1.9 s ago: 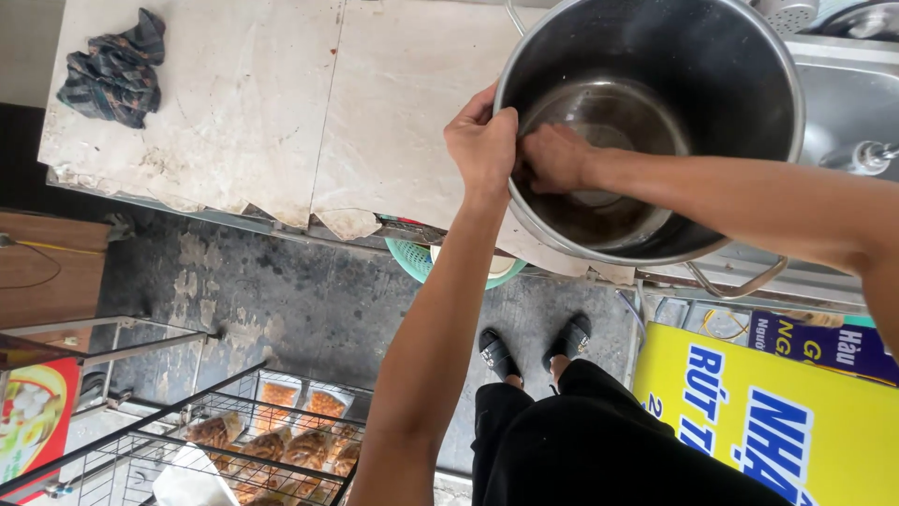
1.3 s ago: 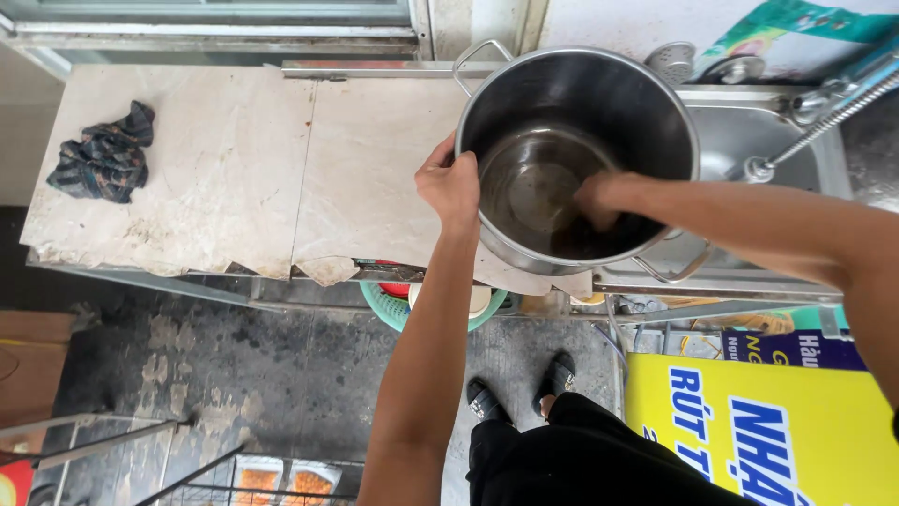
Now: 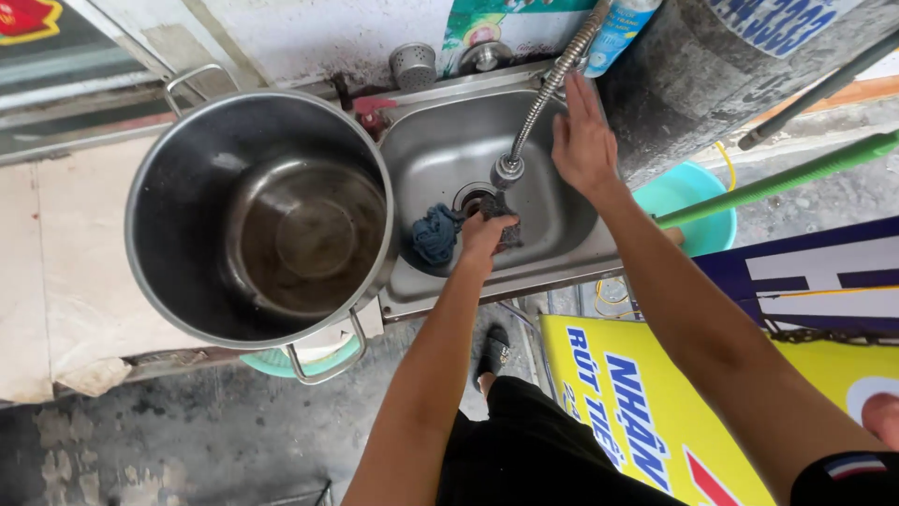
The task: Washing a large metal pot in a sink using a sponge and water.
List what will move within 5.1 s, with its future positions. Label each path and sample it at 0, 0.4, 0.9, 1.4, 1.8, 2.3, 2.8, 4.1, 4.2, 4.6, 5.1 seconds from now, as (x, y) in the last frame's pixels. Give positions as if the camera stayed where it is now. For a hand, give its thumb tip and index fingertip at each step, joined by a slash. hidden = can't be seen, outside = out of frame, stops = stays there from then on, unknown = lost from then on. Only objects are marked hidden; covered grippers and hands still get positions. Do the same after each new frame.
gray steel wool scourer: (501, 222) (490, 233) (480, 216) (507, 228) (545, 183) (664, 6) hidden hidden hidden hidden hidden
blue cloth: (435, 235) (435, 235) (435, 235) (435, 235) (431, 250) (504, 217) (500, 195) (479, 206) (458, 200) (466, 219) (482, 210)
left hand: (515, 218)/(510, 213) (501, 231)/(496, 218) (478, 204)/(487, 205) (489, 204)/(498, 207) (487, 213)/(467, 210) (492, 204)/(481, 216) (482, 169)/(498, 174) (456, 184)/(485, 179) (440, 181)/(464, 172) (448, 196)/(471, 193) (467, 205)/(484, 199)
right hand: (555, 123)/(570, 80) (540, 94)/(546, 60) (505, 185)/(491, 188) (499, 208)/(497, 205) (528, 194)/(534, 174) (642, 24)/outside unknown

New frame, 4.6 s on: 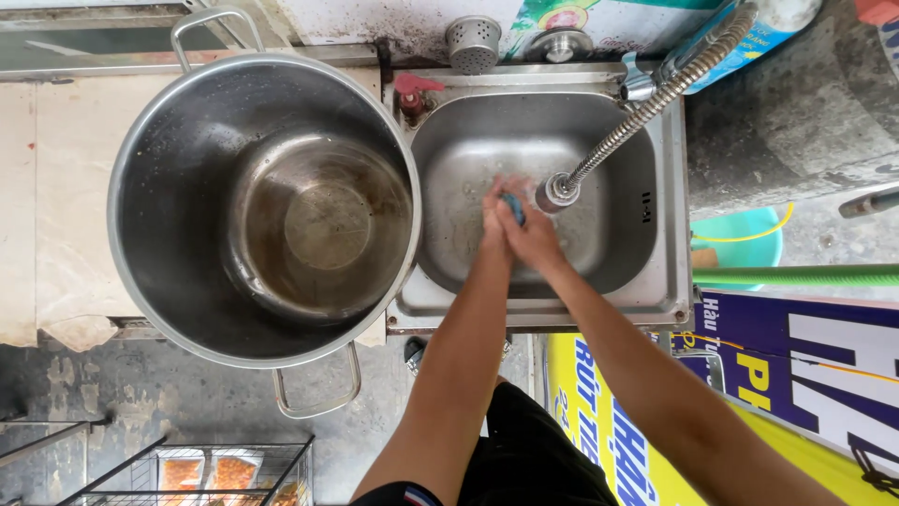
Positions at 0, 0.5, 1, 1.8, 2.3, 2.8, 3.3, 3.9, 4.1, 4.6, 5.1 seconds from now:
large metal pot: (265, 211) (265, 211) (265, 211) (265, 211) (265, 211) (334, 225) (514, 199) (574, 190) (571, 192) (560, 199) (574, 206)
blue cloth: (513, 208) (533, 203) (534, 211) (534, 249) (347, 82) stops
flexible faucet sprayer: (558, 193) (558, 193) (558, 193) (558, 193) (558, 193) (574, 172) (610, 210) (602, 238) (571, 245) (591, 121) (548, 191)
left hand: (497, 175)/(522, 176) (514, 189)/(535, 185) (504, 172)/(524, 165) (524, 146)/(509, 145) (215, 101)/(173, 65) (275, 146)/(276, 75) (464, 91)/(462, 27) (463, 176)/(455, 126) (468, 188)/(458, 143) (455, 165)/(446, 146) (509, 147)/(524, 145)
right hand: (505, 205)/(517, 186) (503, 191)/(503, 172) (520, 170)/(516, 158) (505, 208)/(522, 222) outside (586, 145)/(600, 135) (606, 173)/(607, 165) (596, 202)/(590, 193) (576, 202)/(566, 193) (581, 111)/(582, 103) (564, 167)/(562, 156)

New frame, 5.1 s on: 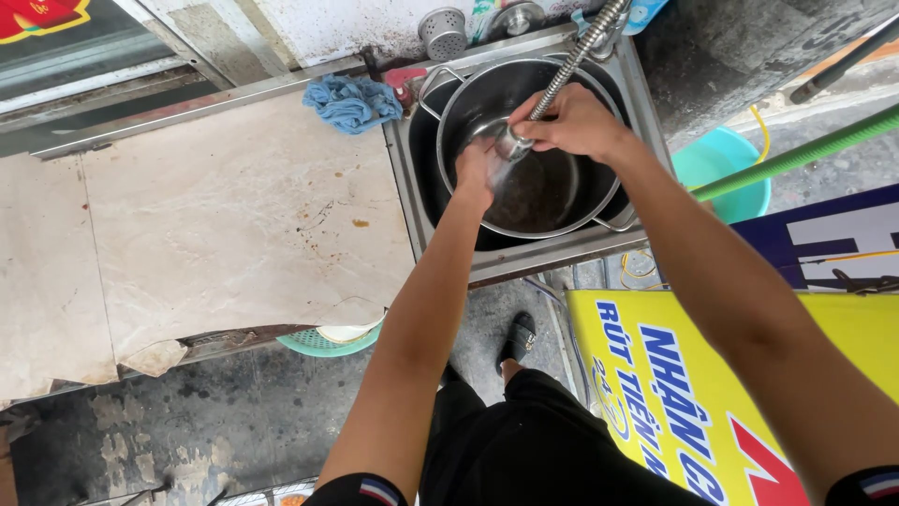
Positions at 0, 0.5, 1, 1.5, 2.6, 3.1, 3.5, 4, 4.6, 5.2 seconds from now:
large metal pot: (531, 149) (531, 149) (538, 149) (545, 156) (543, 154) (548, 152) (545, 152) (546, 151) stops
blue cloth: (351, 103) (417, 125) (553, 201) (490, 147) (476, 120) (506, 218) (477, 91) (570, 86) (554, 160) (540, 225)
flexible faucet sprayer: (513, 142) (546, 134) stops
left hand: (478, 138)/(490, 134) (431, 136)/(408, 120) (484, 153)/(471, 129) (473, 159)/(464, 140) (422, 158)/(465, 145) (422, 157)/(461, 135) (444, 147)/(460, 131) (476, 171)/(461, 134) (476, 158)/(468, 143) (475, 154)/(468, 138)
right hand: (523, 130)/(520, 123) (529, 164)/(533, 157) (546, 192)/(553, 182) (497, 169)/(489, 155) (473, 128)/(478, 129) (517, 237)/(515, 223) (491, 125)/(472, 94) (602, 127)/(579, 105) (472, 195)/(471, 166) (559, 241)/(538, 223)

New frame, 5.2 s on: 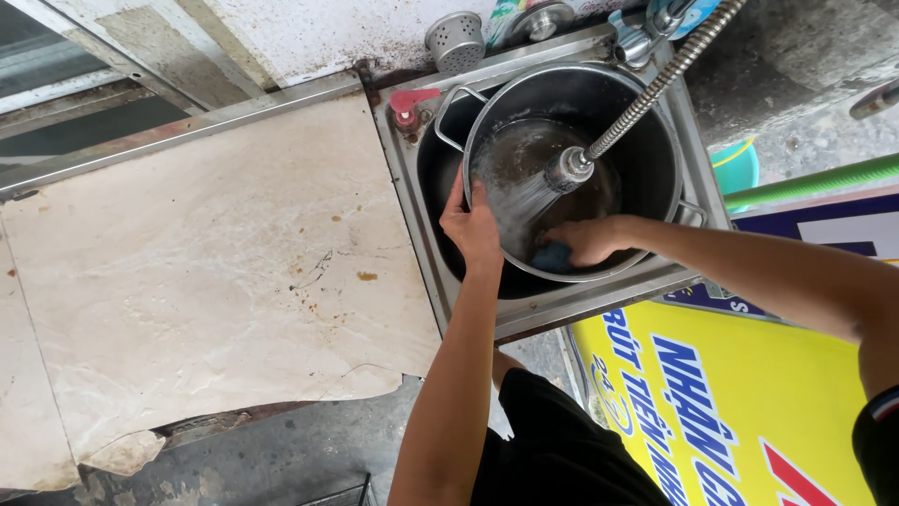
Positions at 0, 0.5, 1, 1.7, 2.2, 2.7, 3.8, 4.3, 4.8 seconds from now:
blue cloth: (552, 256) (488, 158) (498, 194) (510, 241) (564, 101) (547, 203) hidden (667, 176) (728, 221)
left hand: (478, 180)/(467, 159) (473, 190)/(462, 169) (473, 188)/(463, 169) (471, 182)/(464, 173) (479, 173)/(470, 151) (528, 164)/(537, 160) (499, 151)/(504, 139) (527, 180)/(523, 172) (538, 197)/(536, 188)
right hand: (571, 268)/(543, 243) (513, 166)/(504, 147) (518, 258)/(517, 250) (518, 246)/(527, 251) (549, 88)/(536, 96) (545, 172)/(545, 167) (479, 256)/(477, 224) (660, 206)/(645, 185) (715, 230)/(704, 213)

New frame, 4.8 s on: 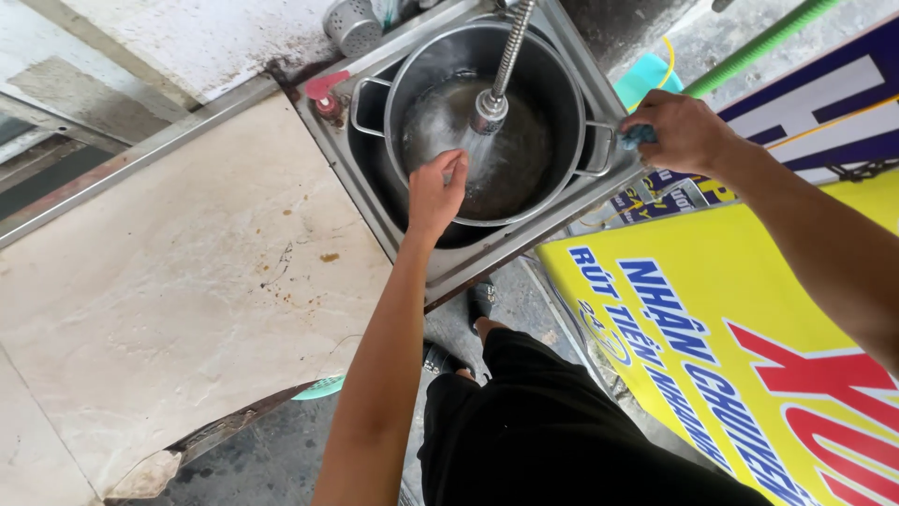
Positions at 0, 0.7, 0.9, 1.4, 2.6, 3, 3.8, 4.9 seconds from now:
blue cloth: (639, 136) (331, 123) (265, 105) (254, 139) stops
flexible faucet sprayer: (489, 110) (489, 110) (489, 110) (411, 90) (467, 106) (412, 68) (390, 116) (390, 116)
chrome faucet lever: outside outside outside outside outside outside (523, 3) (523, 3)
left hand: (467, 158)/(465, 151) (341, 117)/(326, 106) (292, 103)/(249, 88) (399, 125)/(412, 122) (477, 103)/(453, 68) (419, 68)/(408, 56) (420, 195)/(394, 184) (451, 189)/(449, 200)
right hand: (633, 149)/(621, 136) (493, 161)/(485, 158) (508, 152)/(514, 128) (426, 90)/(423, 78) (490, 44)/(468, 27) (490, 11)/(496, 2) (574, 94)/(581, 79) (512, 63)/(526, 49)

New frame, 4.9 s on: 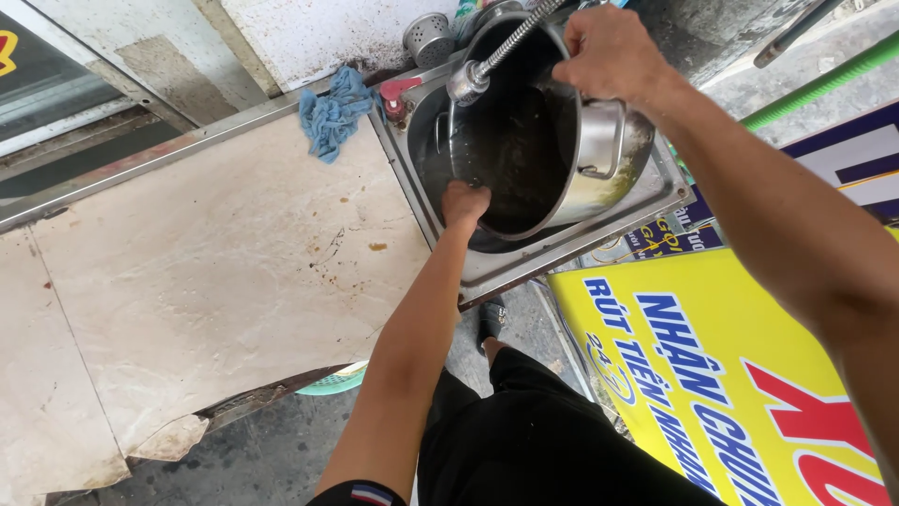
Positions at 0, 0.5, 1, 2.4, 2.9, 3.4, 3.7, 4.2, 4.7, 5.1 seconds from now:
large metal pot: (541, 134) (605, 114) (706, 156) (529, 220) (287, 247) (335, 213) (385, 177) (403, 158) (411, 159) (449, 164)
flexible faucet sprayer: (468, 82) (468, 82) (468, 82) (468, 82) (468, 82) (450, 88) (425, 115) (425, 115) (455, 118) (407, 27)
left hand: (484, 190)/(479, 200) (519, 184)/(507, 196) (620, 175)/(621, 182) (377, 199)/(367, 148) (123, 228)/(79, 169) (208, 110)/(176, 47) (238, 90)/(205, 39) (249, 106)/(209, 36) (247, 95)/(204, 43) (282, 132)/(251, 75)

